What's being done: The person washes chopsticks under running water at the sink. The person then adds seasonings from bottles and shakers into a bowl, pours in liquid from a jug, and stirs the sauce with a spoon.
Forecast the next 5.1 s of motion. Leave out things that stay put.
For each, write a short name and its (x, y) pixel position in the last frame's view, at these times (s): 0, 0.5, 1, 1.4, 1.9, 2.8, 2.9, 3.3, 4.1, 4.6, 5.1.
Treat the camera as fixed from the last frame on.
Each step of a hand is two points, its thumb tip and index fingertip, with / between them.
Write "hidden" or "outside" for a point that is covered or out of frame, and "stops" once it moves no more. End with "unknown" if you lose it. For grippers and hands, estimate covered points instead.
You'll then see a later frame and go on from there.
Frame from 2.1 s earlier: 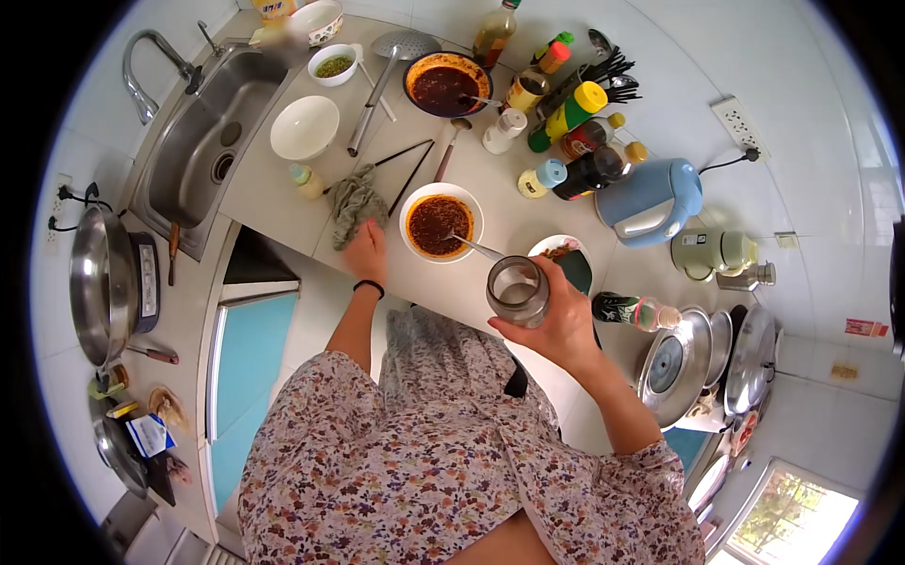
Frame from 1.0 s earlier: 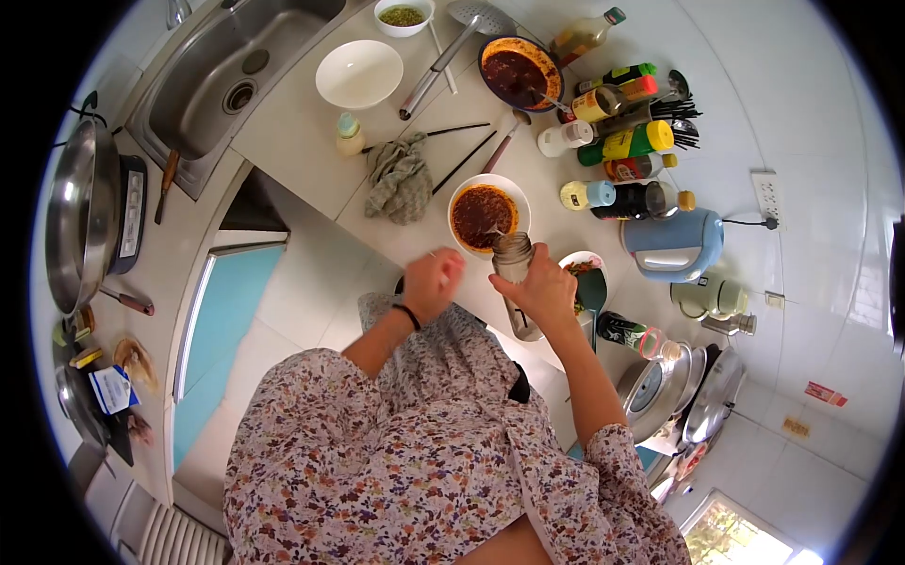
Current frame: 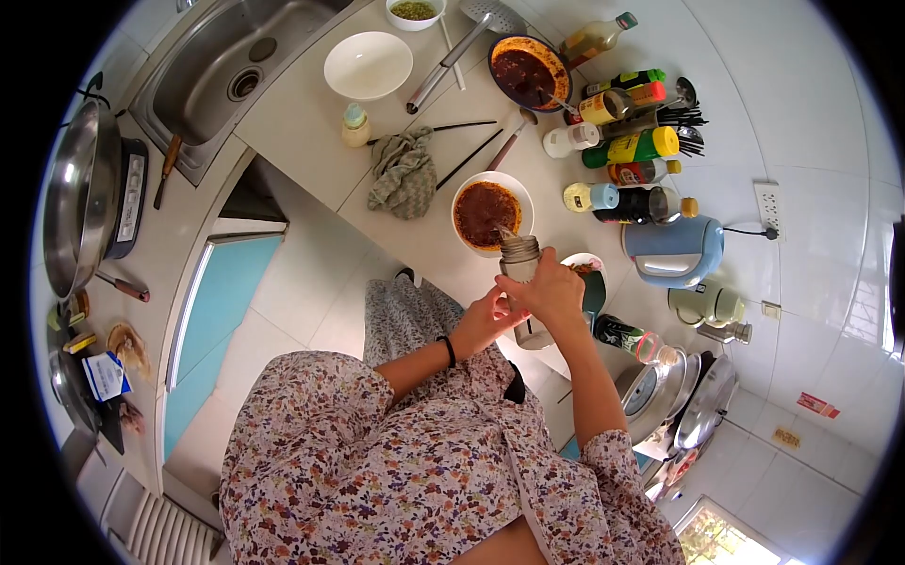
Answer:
clear drinking bottle: (526, 290) (531, 293) (533, 294) (534, 294) (535, 296) (531, 291) (528, 290) (522, 325) (220, 119) (185, 87) (714, 240)
left hand: (525, 313)/(514, 293) (528, 317)/(521, 294) (530, 317)/(523, 294) (529, 317)/(523, 293) (530, 318)/(526, 293) (529, 320)/(515, 286) (529, 325)/(508, 279) (515, 329)/(504, 287) (211, 105)/(226, 104) (170, 89)/(202, 73) (685, 241)/(678, 166)
right hand: (503, 282)/(545, 268) (508, 285)/(549, 272) (510, 285)/(551, 273) (510, 284)/(552, 272) (512, 284)/(554, 274) (511, 284)/(552, 263) (509, 292)/(549, 261) (499, 344)/(545, 290) (524, 312)/(577, 279) (527, 362)/(573, 343) (579, 379)/(609, 361)

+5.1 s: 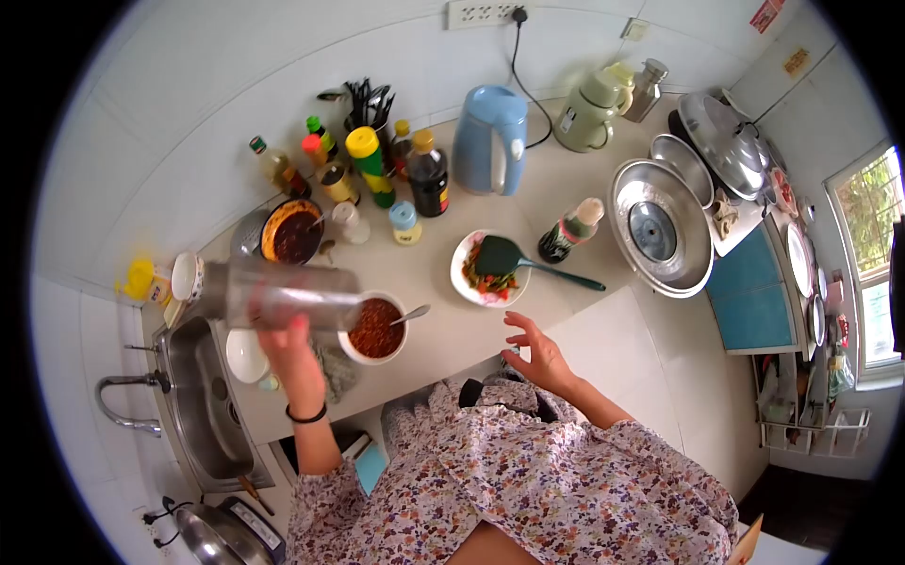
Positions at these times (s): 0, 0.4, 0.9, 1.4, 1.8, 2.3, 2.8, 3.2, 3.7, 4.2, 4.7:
clear drinking bottle: (287, 298) (573, 139) (542, 178) stops
metal spoon: (407, 316) (407, 316) (407, 316) (407, 316) (389, 330) (378, 310) (375, 352) (388, 320) (392, 321) (380, 314) (397, 331)
left hand: (294, 316)/(263, 282) (577, 166)/(550, 130) (541, 202)/(518, 169) (424, 352)/(434, 336) (368, 430)/(367, 415) (362, 428)/(362, 415) (362, 427)/(363, 416) (365, 429)/(365, 416) (367, 430)/(368, 418) (361, 383)/(347, 374) (363, 372)/(340, 363)
right hand: (508, 355)/(514, 316) (622, 319)/(633, 285) (651, 285)/(661, 258) (429, 324)/(423, 308) (385, 326)/(385, 326) (375, 310)/(374, 308) (383, 356)/(375, 353) (392, 323)/(386, 320) (399, 312)/(390, 317) (391, 318)/(379, 313) (399, 326)/(392, 327)

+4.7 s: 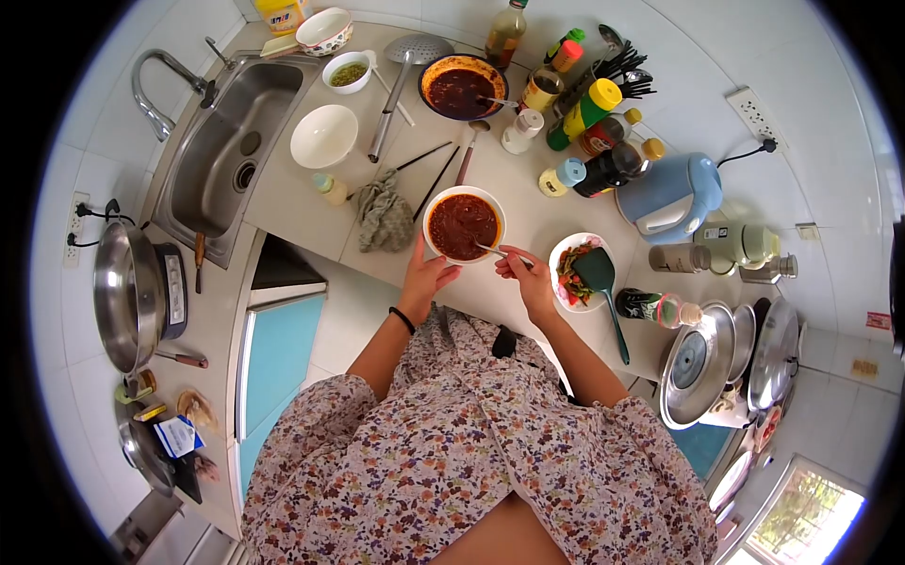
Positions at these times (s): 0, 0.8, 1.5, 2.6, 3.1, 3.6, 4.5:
metal spoon: (495, 251) (507, 232) (497, 222) (500, 234) (498, 238) (482, 253) (481, 239)
right hand: (512, 253)/(501, 247) (519, 242)/(513, 231) (515, 233)/(506, 224) (521, 240)/(509, 233) (511, 246)/(504, 236) (505, 261)/(497, 254) (497, 246)/(490, 237)

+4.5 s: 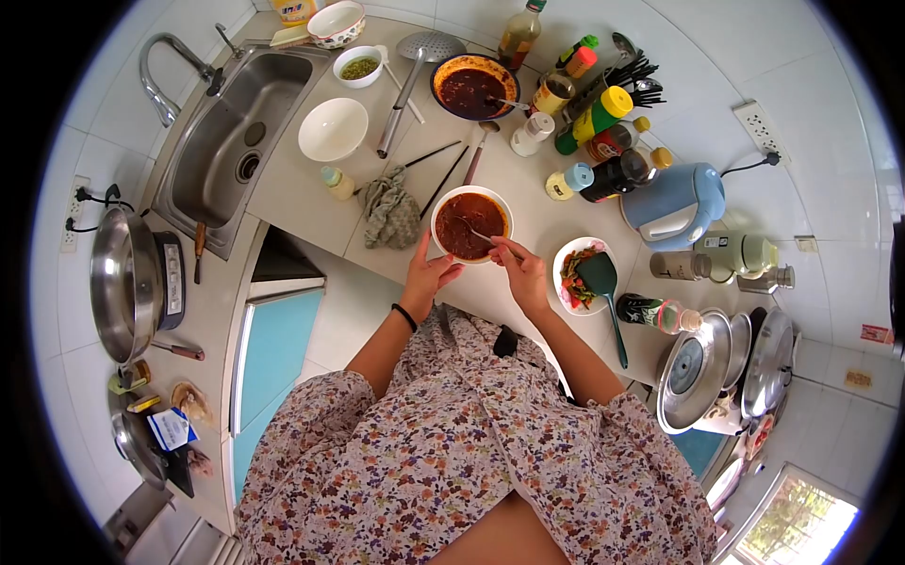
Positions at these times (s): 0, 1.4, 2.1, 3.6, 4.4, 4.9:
metal spoon: (488, 239) (525, 249) (528, 290) (537, 291) stops
white bowl of red chili sauce: (472, 225) (486, 234) (513, 256) stops
left hand: (449, 255)/(431, 228) (456, 224)/(467, 228) (487, 244)/(493, 245) (475, 249)/(483, 256) (438, 331)/(428, 322) (450, 340)/(443, 333)
right hand: (504, 247)/(497, 238) (535, 267)/(534, 255) (534, 305)/(534, 292) (637, 357)/(619, 360) (765, 269)/(752, 265) (758, 281)/(748, 275)

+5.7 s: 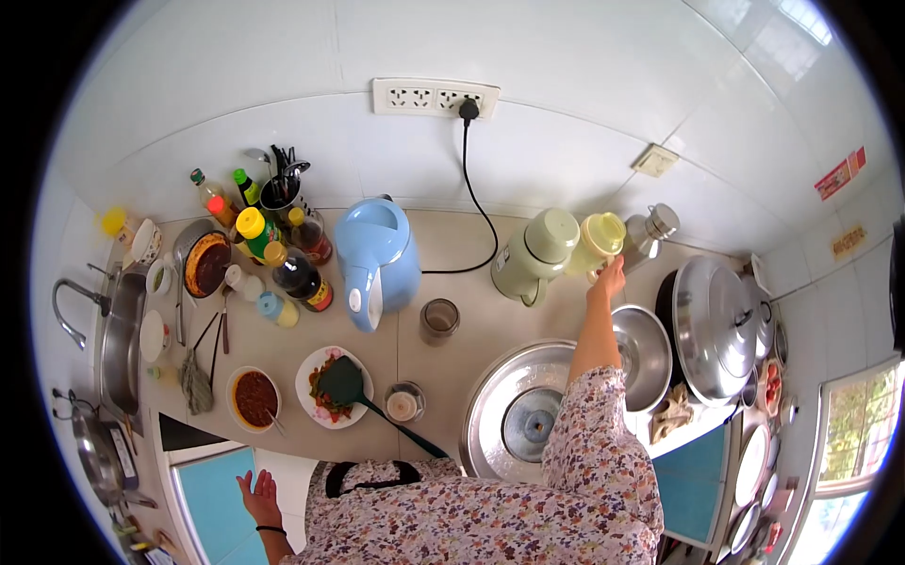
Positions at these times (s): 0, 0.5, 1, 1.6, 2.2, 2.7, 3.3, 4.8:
metal spoon: (274, 421) (274, 421) (274, 421) (272, 421) (260, 439) (255, 442) (256, 438) (262, 435)
pale yellow plastic jug: (597, 243) (632, 256) (601, 313) (302, 440) (284, 442) (287, 437) (290, 436) (265, 438)
left hand: (234, 476)/(249, 470) (238, 469)/(252, 463) (241, 459)/(254, 453) (268, 427)/(280, 423) (256, 448)/(265, 444) (254, 447)/(260, 454) (256, 446)/(264, 454) (263, 444)/(271, 447)
right hand: (621, 256)/(605, 258) (680, 268)/(664, 282) (717, 337)/(699, 299) (313, 443)/(322, 460) (294, 433)/(307, 462) (288, 425)/(305, 450) (280, 421)/(306, 437) (266, 433)/(284, 459)

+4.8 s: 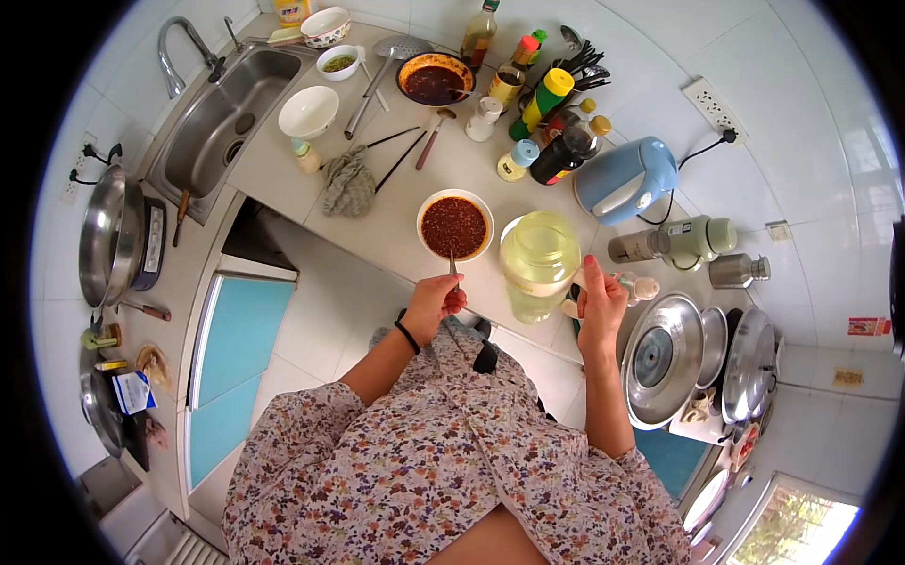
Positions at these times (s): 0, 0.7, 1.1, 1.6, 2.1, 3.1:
metal spoon: (452, 267) (454, 270) (456, 268) (451, 261) (438, 267) (428, 282)
pale yellow plastic jug: (539, 264) (500, 276) (507, 275) (680, 271) (792, 297) (729, 263)
left hand: (460, 277)/(464, 283) (457, 279)/(465, 283) (457, 278)/(467, 282) (462, 276)/(463, 281) (446, 279)/(450, 279) (426, 269)/(413, 284)
right hand: (591, 257)/(580, 289) (522, 254)/(527, 277) (536, 255)/(535, 285) (735, 295)/(720, 323) (812, 325)/(801, 333) (742, 283)/(732, 280)

